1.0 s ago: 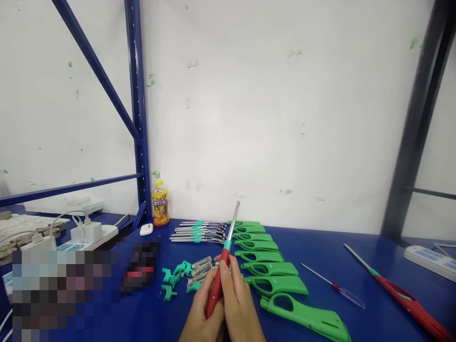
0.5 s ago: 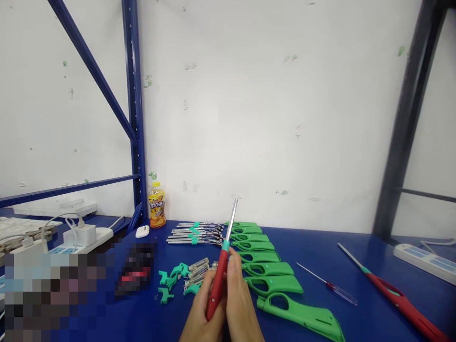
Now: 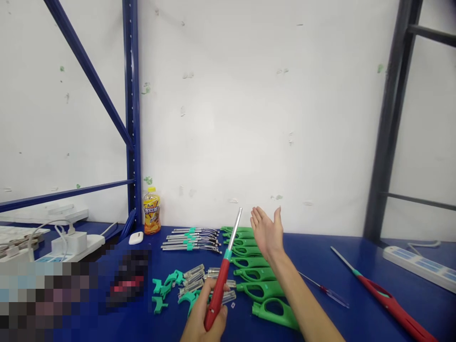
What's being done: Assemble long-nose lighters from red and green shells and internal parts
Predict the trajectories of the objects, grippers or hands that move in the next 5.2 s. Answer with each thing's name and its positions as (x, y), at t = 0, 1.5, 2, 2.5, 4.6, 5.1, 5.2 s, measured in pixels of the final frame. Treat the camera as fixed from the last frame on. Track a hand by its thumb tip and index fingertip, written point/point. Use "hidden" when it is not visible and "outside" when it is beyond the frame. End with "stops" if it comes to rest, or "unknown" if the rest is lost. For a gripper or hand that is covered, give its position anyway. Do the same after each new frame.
red long-nose lighter: (222, 276) (220, 278) (230, 274) (361, 292) (400, 294) stops
left hand: (236, 300)/(229, 293) (232, 303)/(226, 283) unknown
right hand: (280, 206)/(256, 202) (268, 206)/(263, 202) (228, 260)/(230, 267) (342, 257)/(343, 265) (388, 318)/(387, 288) unknown

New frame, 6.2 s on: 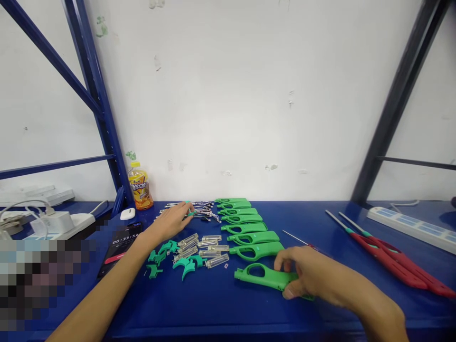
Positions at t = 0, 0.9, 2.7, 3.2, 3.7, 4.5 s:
green lighter shell half with inner ribs: (275, 278) (330, 240) (321, 246) (321, 246) (321, 246) (319, 241)
green lighter shell cover half: hidden (277, 283) hidden (241, 281) (248, 287) (240, 269)
metal nozzle tube with teal collar and wires: (189, 214) (190, 207) (190, 284) (195, 284) (191, 287) (183, 284)
left hand: (193, 220)/(193, 211) (193, 206)/(192, 203) (192, 288)/(199, 277) (192, 292)/(200, 279) (190, 291)/(198, 282) (186, 290)/(183, 276)
right hand: (292, 299)/(275, 275) (328, 244)/(332, 246) unknown

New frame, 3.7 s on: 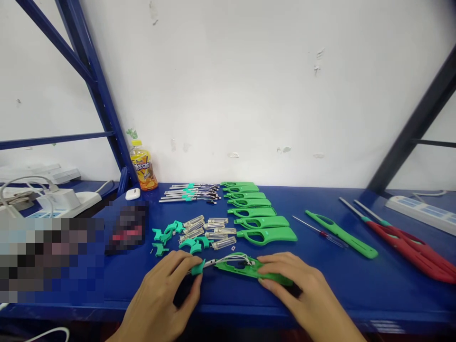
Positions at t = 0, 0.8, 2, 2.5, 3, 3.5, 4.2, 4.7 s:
green lighter shell half with inner ribs: (342, 234) (338, 229) (396, 250) (278, 284) (265, 284) stops
green lighter shell cover half: (255, 270) (249, 252) stops
metal nozzle tube with teal collar and wires: (198, 269) (188, 266) (184, 261) (180, 259) (196, 272) (204, 278) (207, 277) (209, 275)
left hand: (196, 272)/(204, 263) (192, 271)/(189, 257) (186, 267)/(179, 246) (181, 266)/(183, 245) (194, 273)/(204, 262) (193, 277)/(209, 271) (200, 282)/(216, 263) (202, 280)/(217, 268)
right hand: (262, 280)/(255, 279) (325, 234)/(321, 226) (418, 263)/(388, 255) (298, 270)/(286, 281) (272, 290)/(270, 279) (271, 302)/(268, 278) (270, 287)/(263, 286) (273, 286)/(266, 289)

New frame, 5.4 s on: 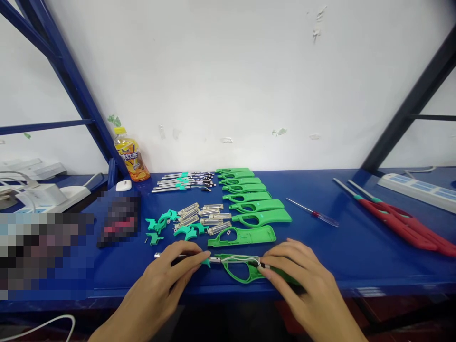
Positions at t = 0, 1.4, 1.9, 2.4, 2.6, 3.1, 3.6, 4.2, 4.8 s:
metal nozzle tube with teal collar and wires: (205, 260) (204, 262) (201, 262) (197, 263) (197, 263) (193, 265) stops
left hand: (193, 264)/(211, 255) (196, 265)/(214, 257) (190, 266)/(210, 267) (185, 274)/(206, 274) (197, 272)/(205, 272) (205, 262)/(204, 267) (207, 261)/(207, 268) (204, 264)/(207, 267) (206, 263)/(212, 265)

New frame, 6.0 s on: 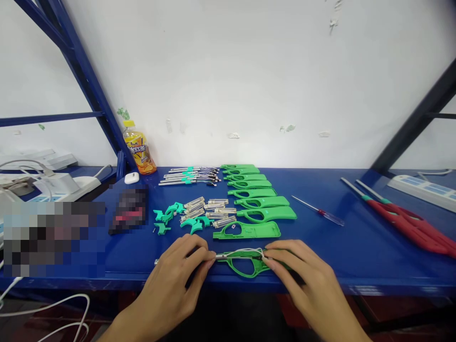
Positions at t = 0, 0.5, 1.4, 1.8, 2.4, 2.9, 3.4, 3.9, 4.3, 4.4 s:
teal plastic trigger: (195, 224) (195, 224) (199, 225) (243, 266) (245, 258) (247, 261) (251, 261) stops
left hand: (207, 257)/(216, 264) (206, 258)/(217, 260) (194, 227)/(198, 226) (235, 260)/(246, 264) (235, 252)/(247, 254) (236, 259)/(246, 258) (239, 255)/(241, 262) (226, 250)/(247, 254) stops

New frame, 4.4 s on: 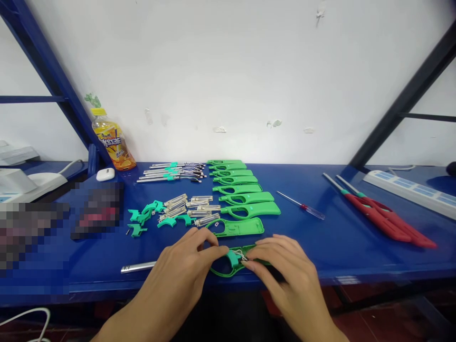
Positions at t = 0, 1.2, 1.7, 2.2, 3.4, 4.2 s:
metal nozzle tube with teal collar and wires: (171, 263) (169, 264) (169, 263) (162, 268) stops
left hand: (208, 251)/(230, 254) (222, 265)/(229, 263) (221, 264)/(230, 261) (220, 269)/(228, 268) (217, 269)/(227, 267) (219, 266)/(228, 264)
right hand: (248, 259)/(247, 262) (250, 262)/(244, 265) (247, 264)/(245, 267) (249, 257)/(245, 265) (242, 259)/(243, 265) (243, 266)/(244, 273)

